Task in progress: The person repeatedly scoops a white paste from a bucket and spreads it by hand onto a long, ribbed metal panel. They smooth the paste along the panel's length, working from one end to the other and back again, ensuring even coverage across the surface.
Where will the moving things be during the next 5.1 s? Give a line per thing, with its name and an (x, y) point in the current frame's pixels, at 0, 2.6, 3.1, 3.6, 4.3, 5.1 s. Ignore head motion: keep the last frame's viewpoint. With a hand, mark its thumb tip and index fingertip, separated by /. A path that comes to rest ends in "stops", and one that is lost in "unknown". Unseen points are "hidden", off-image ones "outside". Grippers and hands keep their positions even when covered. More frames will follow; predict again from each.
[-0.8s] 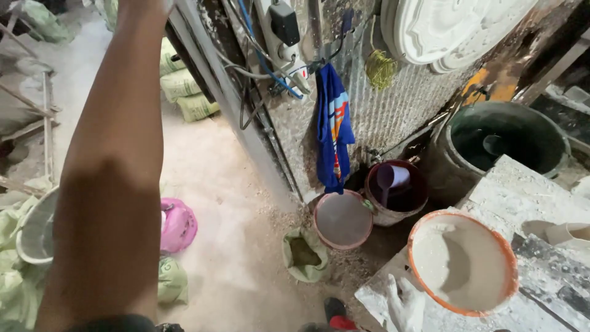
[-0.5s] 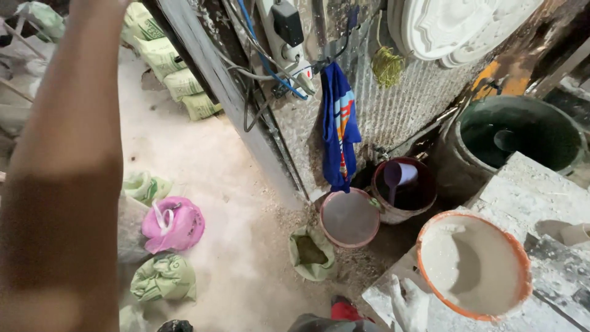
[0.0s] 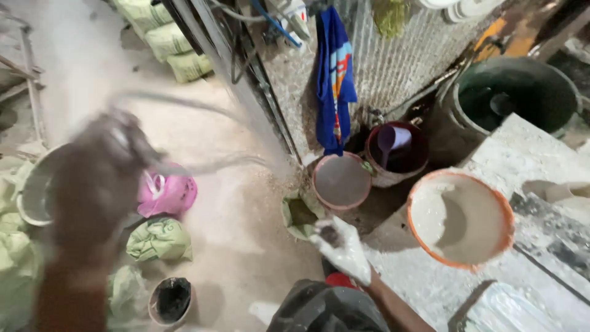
bundle of white fiberglass strands: (171, 166) outside outside outside outside outside
left hand: (153, 150)/(170, 156) (383, 299)/(380, 293) unknown

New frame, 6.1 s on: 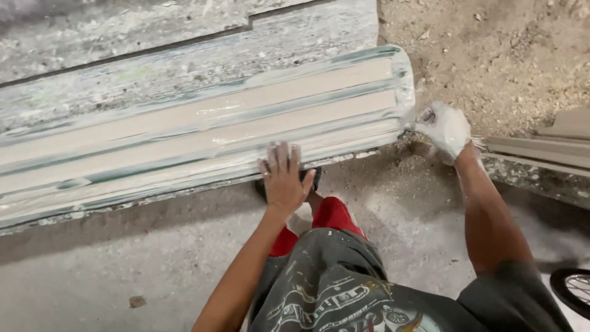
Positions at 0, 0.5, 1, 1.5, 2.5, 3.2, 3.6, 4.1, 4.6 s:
bundle of white fiberglass strands: (249, 161) (277, 154) (294, 148) (260, 151) (224, 157) (167, 173) (98, 185) (11, 206) outside
left hand: (311, 171)/(293, 145) (386, 163)/(374, 133) (397, 127)/(392, 123) (364, 118)/(357, 123) (314, 138)/(310, 134) (239, 161)/(242, 150) (156, 173)/(157, 164) (57, 206)/(48, 194) outside
right hand: (408, 127)/(430, 120) (418, 131)/(432, 129) (485, 160)/(488, 161) (370, 132)/(368, 127) (347, 151)/(358, 124) (272, 164)/(288, 135) (196, 176)/(210, 151) (83, 211)/(90, 184) outside

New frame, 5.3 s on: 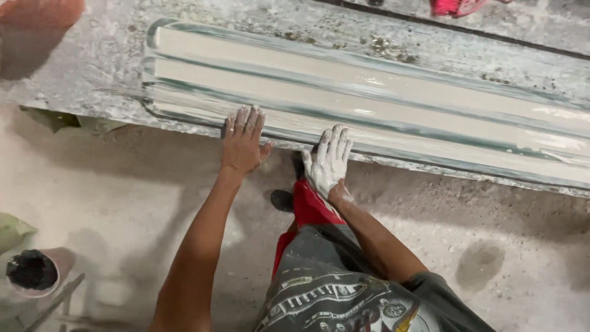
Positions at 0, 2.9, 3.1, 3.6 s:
bundle of white fiberglass strands: hidden hidden outside (132, 187)
right hand: (305, 152)/(330, 128) (38, 99)/(35, 88) outside (186, 190)/(184, 166)

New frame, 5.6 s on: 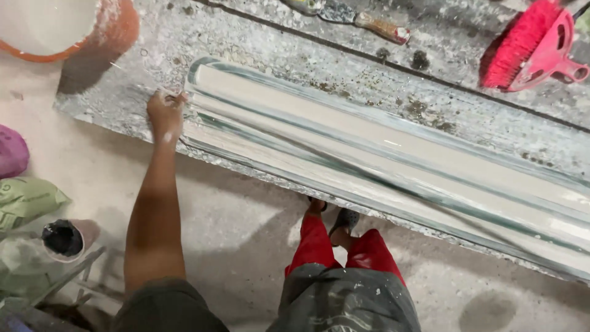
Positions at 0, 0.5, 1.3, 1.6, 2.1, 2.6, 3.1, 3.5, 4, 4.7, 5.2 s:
bundle of white fiberglass strands: (360, 166) (383, 191) (533, 220) (589, 237) outside (589, 208) outside outside outside outside outside
left hand: (182, 98)/(175, 100) (170, 116)/(164, 109) (465, 256)/(455, 238) outside outside (576, 184)/(582, 189) outside outside outside outside outside

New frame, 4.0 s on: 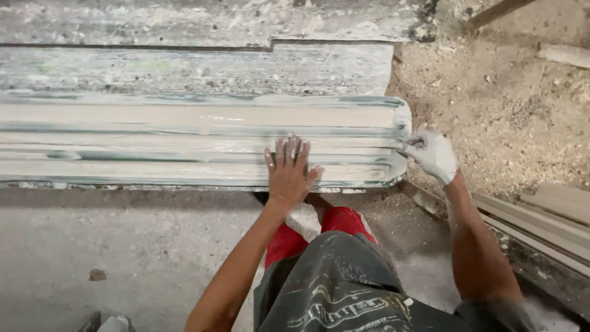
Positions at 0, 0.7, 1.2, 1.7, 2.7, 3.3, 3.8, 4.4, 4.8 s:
bundle of white fiberglass strands: (230, 146) (262, 149) (254, 148) (235, 154) (211, 149) (103, 147) (18, 155) outside outside
left hand: (318, 167)/(305, 141) (393, 159)/(394, 137) (383, 146)/(374, 142) (349, 149)/(340, 145) (315, 167)/(313, 142) (152, 168)/(140, 142) (27, 170)/(3, 143) outside outside
right hand: (400, 148)/(408, 145) (412, 158)/(420, 154) (368, 146)/(375, 145) (368, 144)/(376, 139) (329, 166)/(351, 140) (187, 166)/(210, 140) (44, 172)/(62, 143) outside outside

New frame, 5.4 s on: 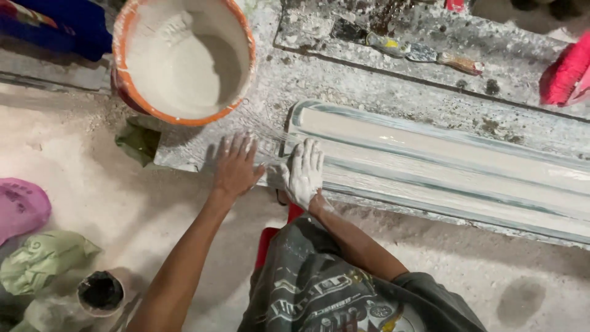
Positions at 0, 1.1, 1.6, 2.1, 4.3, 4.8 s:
bundle of white fiberglass strands: hidden hidden hidden outside (441, 158) (474, 175)
left hand: (265, 167)/(255, 140) outside unknown
right hand: (288, 167)/(307, 145) (354, 100)/(358, 93) (337, 98)/(343, 92) (153, 170)/(152, 156) unknown

